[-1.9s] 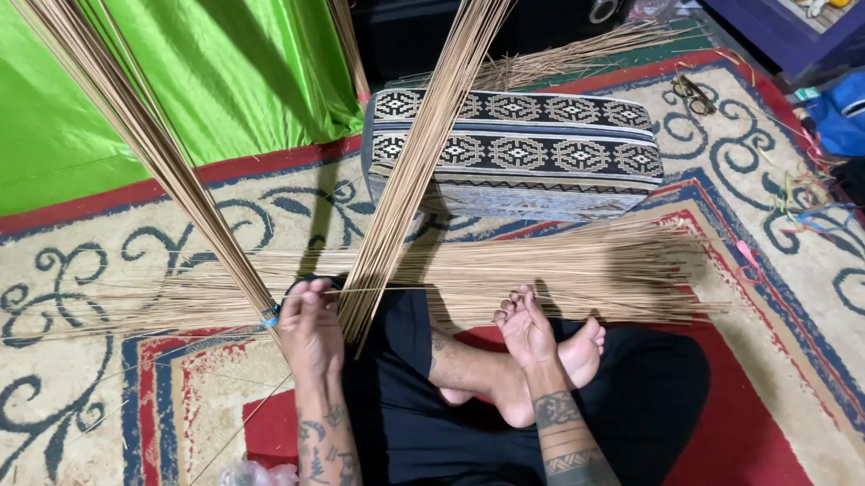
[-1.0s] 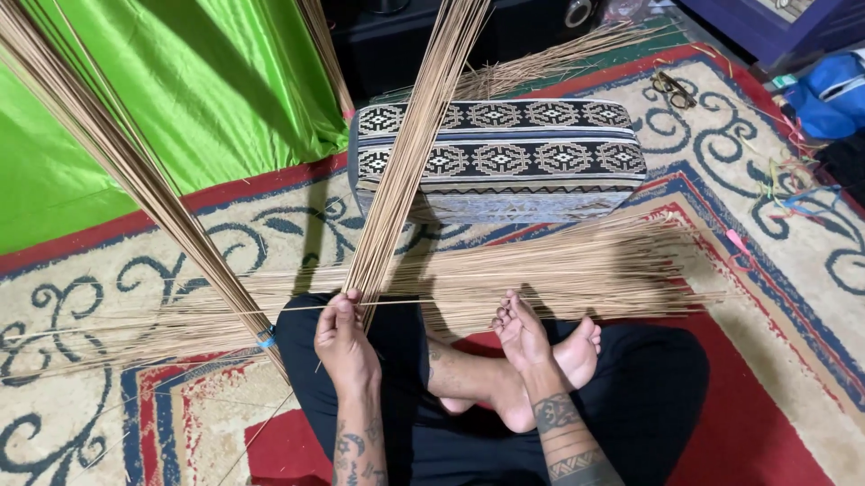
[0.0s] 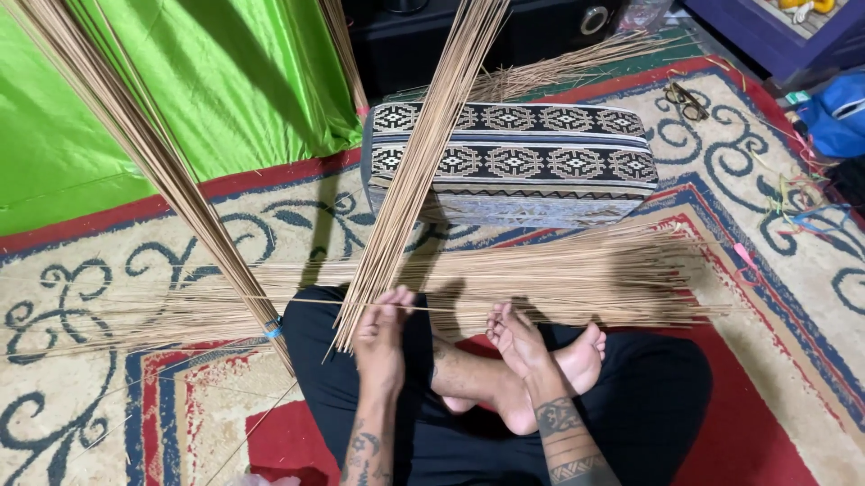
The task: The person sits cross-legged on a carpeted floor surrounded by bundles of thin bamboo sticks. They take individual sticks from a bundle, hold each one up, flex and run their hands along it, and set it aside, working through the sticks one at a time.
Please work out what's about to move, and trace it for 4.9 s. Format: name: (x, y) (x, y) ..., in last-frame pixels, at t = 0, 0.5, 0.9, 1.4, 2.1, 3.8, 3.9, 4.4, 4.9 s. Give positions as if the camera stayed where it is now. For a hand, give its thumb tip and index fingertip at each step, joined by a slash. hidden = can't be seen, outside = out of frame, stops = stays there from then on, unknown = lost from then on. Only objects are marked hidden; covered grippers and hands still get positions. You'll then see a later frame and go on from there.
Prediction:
thin bamboo stick: (257, 298) (255, 276) (292, 211) (543, 163) (490, 159) hidden hidden hidden hidden
thin bamboo stick: hidden hidden hidden hidden hidden hidden (477, 304) (660, 261) (610, 179)
left hand: (389, 305)/(394, 291) (400, 298)/(400, 298) (432, 301)/(427, 291) (477, 353)/(474, 333) (410, 320)/(408, 313) (410, 344)/(396, 329) (451, 354)/(432, 323) (463, 363)/(473, 352) (477, 365)/(478, 369)
right hand: (508, 303)/(497, 304) (471, 324)/(463, 316) (459, 339)/(457, 325) (506, 311)/(499, 306) (500, 320)/(487, 316) (635, 288)/(648, 293) (670, 304)/(667, 295) (593, 293)/(593, 277) (498, 324)/(499, 321)

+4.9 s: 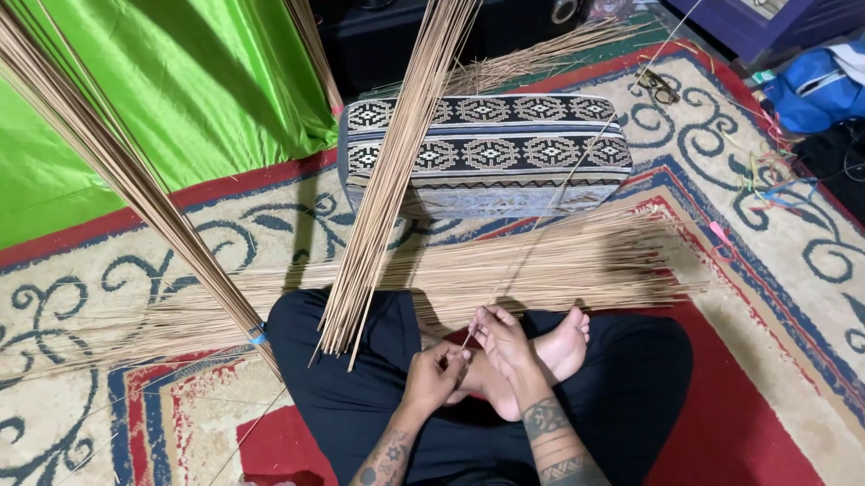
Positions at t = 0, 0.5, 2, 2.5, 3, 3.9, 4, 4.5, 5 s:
thin bamboo stick: (581, 161) (534, 163) (522, 173) (572, 215) (594, 297) (546, 312) (544, 307) (544, 317) (526, 320)
left hand: (465, 357)/(466, 360) (468, 366)/(466, 368) (468, 369)/(469, 358) (452, 359)/(455, 343) (340, 339)/(350, 330) (423, 348)/(425, 332) (453, 352)/(455, 337) (449, 354)/(448, 345) (408, 342)/(413, 329)
right hand: (483, 314)/(484, 311) (480, 315)/(481, 313) (485, 316)/(479, 305) (496, 312)/(491, 299) (552, 306)/(531, 286) (522, 317)/(517, 306) (518, 319)/(513, 317) (573, 309)/(566, 299) (572, 315)/(569, 306)

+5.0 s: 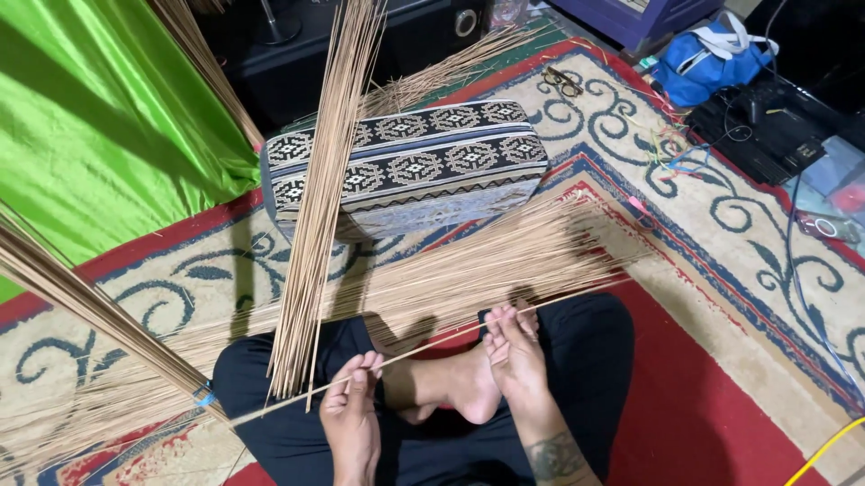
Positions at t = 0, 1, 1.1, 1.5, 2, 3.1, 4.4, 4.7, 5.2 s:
thin bamboo stick: (470, 328) (356, 358) (310, 372) (271, 385) (241, 437) (266, 392) (269, 377) (280, 373) (520, 264)
left hand: (356, 373)/(360, 359) (332, 365)/(336, 355) (316, 366)/(319, 356) (308, 370)/(310, 356) (388, 370)/(387, 355) (310, 370)/(311, 361) (234, 380)/(249, 376) (246, 378)/(257, 380) (397, 358)/(409, 357)
right hand: (512, 315)/(509, 307) (512, 308)/(509, 290) (533, 300)/(529, 286) (530, 312)/(526, 296) (465, 340)/(457, 328) (531, 310)/(524, 304) (579, 261)/(573, 260) (584, 253)/(586, 264) (478, 281)/(458, 270)

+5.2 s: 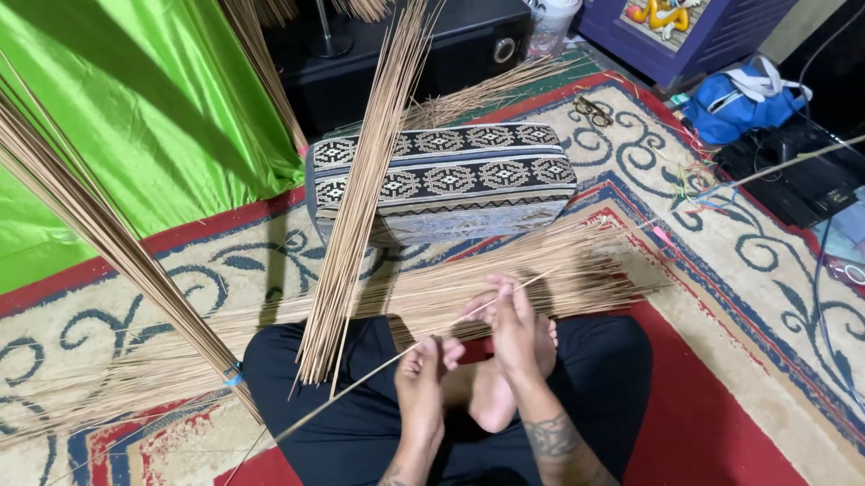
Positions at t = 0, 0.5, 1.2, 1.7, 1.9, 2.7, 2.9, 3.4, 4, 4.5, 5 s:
thin bamboo stick: (557, 269) (522, 221) (350, 179) (368, 197) (371, 204) hidden hidden hidden hidden hidden hidden
thin bamboo stick: hidden hidden hidden hidden hidden (436, 294) (456, 286) (542, 308) (568, 229) (509, 197) (495, 205)
left hand: (430, 348)/(441, 348) (504, 434)/(508, 403) (344, 295)/(338, 284) (345, 288)/(340, 280) (344, 291)/(336, 282) (361, 297)/(341, 287) (416, 321)/(408, 305) (448, 343)/(435, 311) (436, 366)/(442, 360) (490, 421)/(495, 413) (526, 434)/(536, 403)
right hand: (515, 281)/(496, 270) (524, 178)/(509, 170) (463, 317)/(461, 308) (465, 312)/(465, 303) (467, 312)/(465, 301) (468, 301)/(464, 298) (472, 294)/(468, 292) (690, 304)/(680, 303) (490, 311)/(482, 300) (499, 309)/(490, 299) (504, 303)/(489, 287)

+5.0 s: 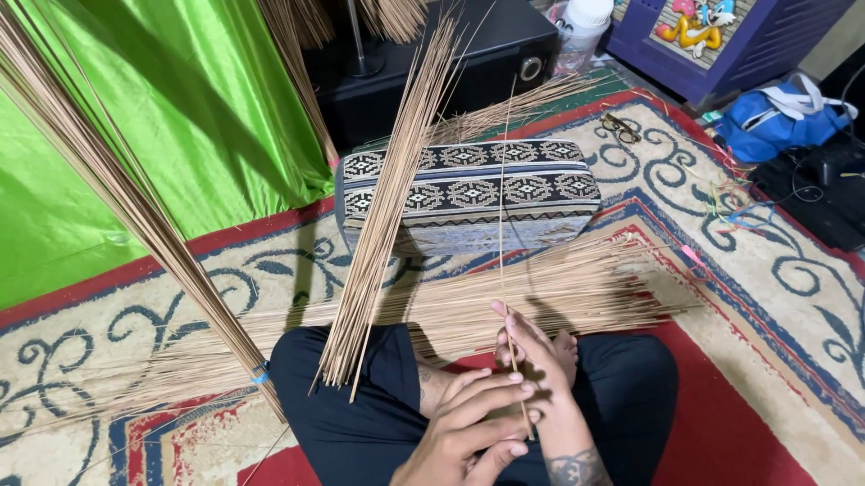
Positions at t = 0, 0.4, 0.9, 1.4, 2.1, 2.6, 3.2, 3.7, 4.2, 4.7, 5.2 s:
thin bamboo stick: (501, 223) (509, 270) (517, 278) (447, 302) (716, 242) (720, 271) (541, 204) (496, 190) (501, 196) (497, 205) (592, 305)
left hand: (526, 453)/(538, 422) outside (487, 415)/(483, 416) (161, 336)/(145, 345) (478, 364)/(478, 357) (476, 361)/(482, 357) (477, 384)/(482, 382) (481, 396)/(489, 396) (492, 410)/(498, 408) (492, 411)/(489, 415) (397, 394)/(402, 387)
right hand: (513, 320)/(499, 304) (512, 260)/(502, 249) (526, 264)/(515, 256) (634, 267)/(630, 264) (492, 345)/(487, 340) (486, 354)/(481, 345) (482, 357)/(478, 345) (484, 359)/(479, 349) (490, 355)/(484, 344) (492, 354)/(486, 343) (539, 331)/(530, 323)

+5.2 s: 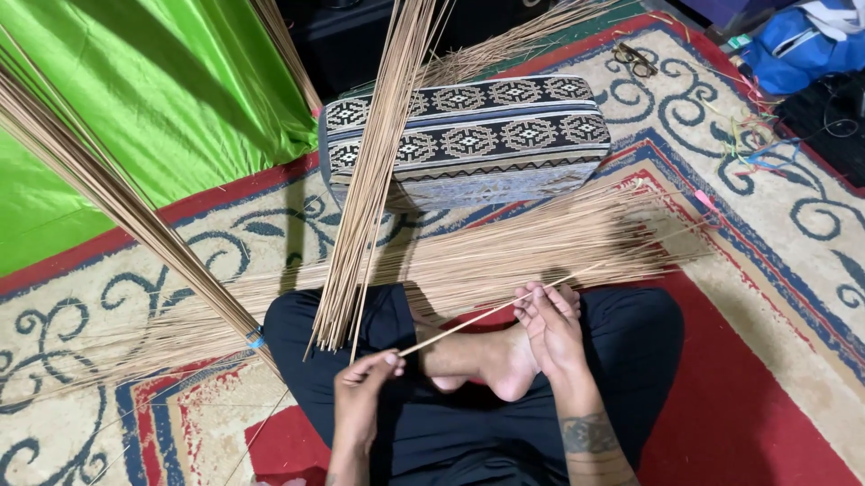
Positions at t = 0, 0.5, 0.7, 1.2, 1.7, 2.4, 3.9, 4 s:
thin bamboo stick: (595, 266) (531, 309) (484, 314) (478, 311) (444, 322) (332, 342) (324, 341) (317, 341)
left hand: (391, 361)/(397, 353) (417, 348)/(413, 325) (400, 348)/(406, 336) (379, 342)/(375, 333) (379, 340)/(376, 329) (373, 337)/(381, 323) (321, 337)/(326, 328) (318, 337)/(323, 327)
right hand: (538, 293)/(529, 284) (469, 326)/(465, 312) (473, 324)/(468, 312) (524, 296)/(521, 284) (540, 292)/(539, 283) (470, 324)/(463, 309) (561, 298)/(551, 294) (560, 299)/(544, 294)

